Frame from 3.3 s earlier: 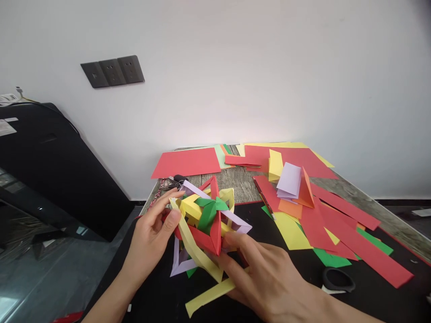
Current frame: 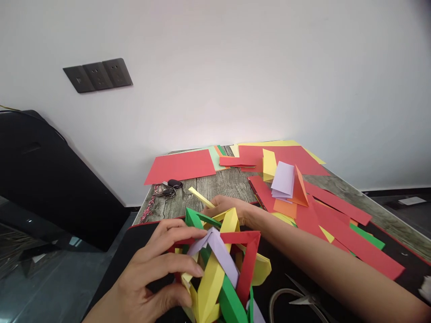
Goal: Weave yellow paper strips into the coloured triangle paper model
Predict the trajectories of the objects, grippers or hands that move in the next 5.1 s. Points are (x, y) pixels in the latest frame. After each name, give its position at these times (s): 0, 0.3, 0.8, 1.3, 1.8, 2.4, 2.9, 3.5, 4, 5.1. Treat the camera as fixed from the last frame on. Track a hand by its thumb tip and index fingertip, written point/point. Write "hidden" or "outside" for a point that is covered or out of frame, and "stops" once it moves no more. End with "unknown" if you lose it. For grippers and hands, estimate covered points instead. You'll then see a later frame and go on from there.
multicoloured triangle paper model: (219, 267) (215, 269) (210, 265) (211, 272) (207, 275) (206, 279) (202, 281) stops
pale yellow folded paper strip: (207, 203) (257, 190) (270, 240) (262, 221) (227, 220) (216, 254) (215, 260) (213, 262) (218, 256) (221, 253)
left hand: (191, 297)/(201, 274) (183, 281)/(191, 264) (174, 254)/(182, 250) (179, 259)/(187, 254) (181, 261)/(189, 255) (183, 274)/(193, 252) (182, 280)/(193, 255) (182, 285)/(194, 254) stops
right hand: (199, 218)/(212, 221) (235, 196)/(243, 211) (251, 258)/(258, 259) (269, 251)/(259, 244) (227, 248)/(213, 254) (235, 263)/(209, 258) (253, 268)/(212, 263) (244, 258)/(212, 262) (258, 270)/(214, 260) (260, 261)/(214, 257)

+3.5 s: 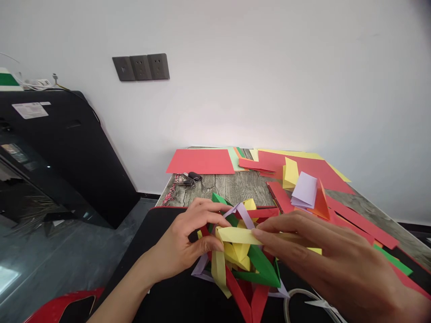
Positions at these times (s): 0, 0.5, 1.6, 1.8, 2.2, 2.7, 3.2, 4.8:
pale yellow folded paper strip: (252, 237) (253, 235) (254, 234) (254, 234) (255, 234) (254, 233) (254, 235) (292, 276)
left hand: (225, 249)/(231, 230) (225, 251)/(231, 229) (224, 251)/(232, 231) (225, 249)/(232, 229) (225, 247)/(231, 228) (225, 248)/(231, 228) (226, 250)/(232, 231) (234, 250)/(234, 229)
right hand: (284, 238)/(251, 238) (293, 252)/(251, 237) (292, 247)/(250, 235) (296, 245)/(251, 235) (295, 244)/(251, 237) (295, 245)/(251, 233) (298, 245)/(251, 237) (251, 231)/(240, 239)

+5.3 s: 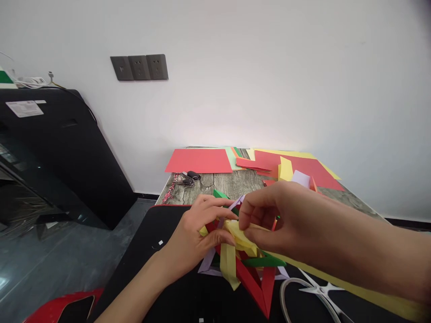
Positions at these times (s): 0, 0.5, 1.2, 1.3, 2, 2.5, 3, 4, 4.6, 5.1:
multicoloured triangle paper model: (242, 249) (245, 250) (246, 251) (246, 251) (245, 251) (250, 255) (258, 259) (261, 259) stops
pale yellow folded paper strip: (296, 265) (305, 269) (307, 271) (307, 271) (311, 274) (321, 282) (336, 304) (323, 308) stops
left hand: (241, 242)/(239, 223) (243, 255)/(247, 226) (239, 242)/(249, 228) (237, 240)/(249, 229) (236, 244)/(231, 231) (236, 254)/(241, 233) (249, 262)/(256, 238) (257, 259)/(263, 231) (253, 260)/(261, 261) (254, 260)/(263, 258)
right hand: (251, 229)/(248, 240) (263, 237)/(252, 242) (258, 240)/(250, 245) (259, 239)/(250, 245) (253, 236)/(247, 245) (260, 240)/(254, 252) (275, 255)/(271, 265) (274, 255)/(273, 266) (280, 259)/(280, 270) (280, 253)/(281, 267)

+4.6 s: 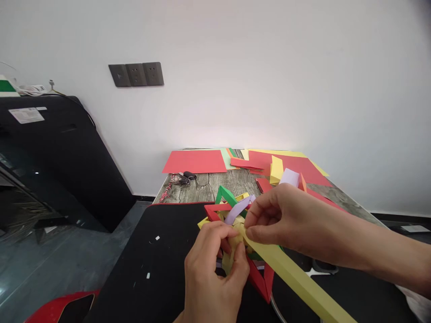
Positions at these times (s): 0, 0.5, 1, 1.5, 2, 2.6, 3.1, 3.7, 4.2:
multicoloured triangle paper model: (241, 240) (242, 240) (242, 238) (240, 239) (240, 244) (240, 243) (241, 242) (240, 242) (236, 232)
pale yellow folded paper strip: (288, 273) (288, 273) (288, 270) (287, 271) (292, 281) (275, 280) (274, 276) (273, 274) (232, 267)
left hand: (234, 242)/(240, 242) (235, 242)/(242, 240) (237, 240)/(241, 233) (236, 240)/(242, 232) (237, 243)/(244, 236) (232, 239)/(237, 235) (233, 241)/(237, 231) (231, 240)/(236, 229) (219, 221)/(223, 217)
right hand: (255, 238)/(253, 246) (256, 234)/(256, 245) (254, 231)/(252, 236) (245, 230)/(245, 231) (245, 234)/(245, 220) (240, 235)/(235, 213) (257, 233)/(242, 221) (270, 246)/(269, 247) (263, 186)/(262, 197)

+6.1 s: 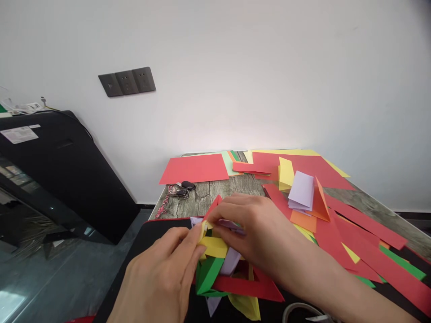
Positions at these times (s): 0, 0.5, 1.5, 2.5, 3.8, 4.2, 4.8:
multicoloured triangle paper model: (224, 257) (225, 257) (226, 263) (229, 266) (236, 278) (242, 281) (241, 272)
pale yellow folded paper strip: (203, 230) (204, 227) (204, 230) (205, 232) outside (211, 248) (212, 237)
left hand: (195, 243)/(210, 234) (199, 243)/(211, 231) (200, 245)/(210, 235) (201, 244)/(214, 239) (214, 255)/(213, 271) (214, 255)/(214, 284) (211, 238)/(208, 264)

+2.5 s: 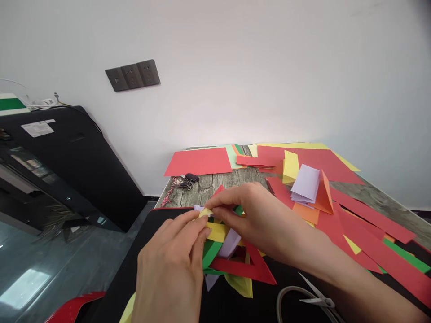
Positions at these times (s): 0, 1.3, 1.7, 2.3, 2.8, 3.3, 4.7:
multicoloured triangle paper model: (224, 244) (230, 255) (235, 258) (235, 250) (244, 264) (246, 268) (252, 270)
pale yellow folded paper strip: (203, 214) (172, 294) (208, 229) (209, 219) (217, 248) (220, 248) (223, 248)
left hand: (198, 224)/(211, 221) (210, 234)/(209, 248) (210, 234)/(210, 260) (208, 220)/(205, 242) (209, 259)/(221, 262) (213, 255)/(222, 262) (218, 256)/(221, 262)
right hand: (218, 211)/(209, 227) (219, 218)/(207, 222) (221, 222)/(207, 229) (218, 219)/(214, 218) (231, 249)/(221, 245) (233, 250)/(221, 244) (236, 246)/(221, 237)

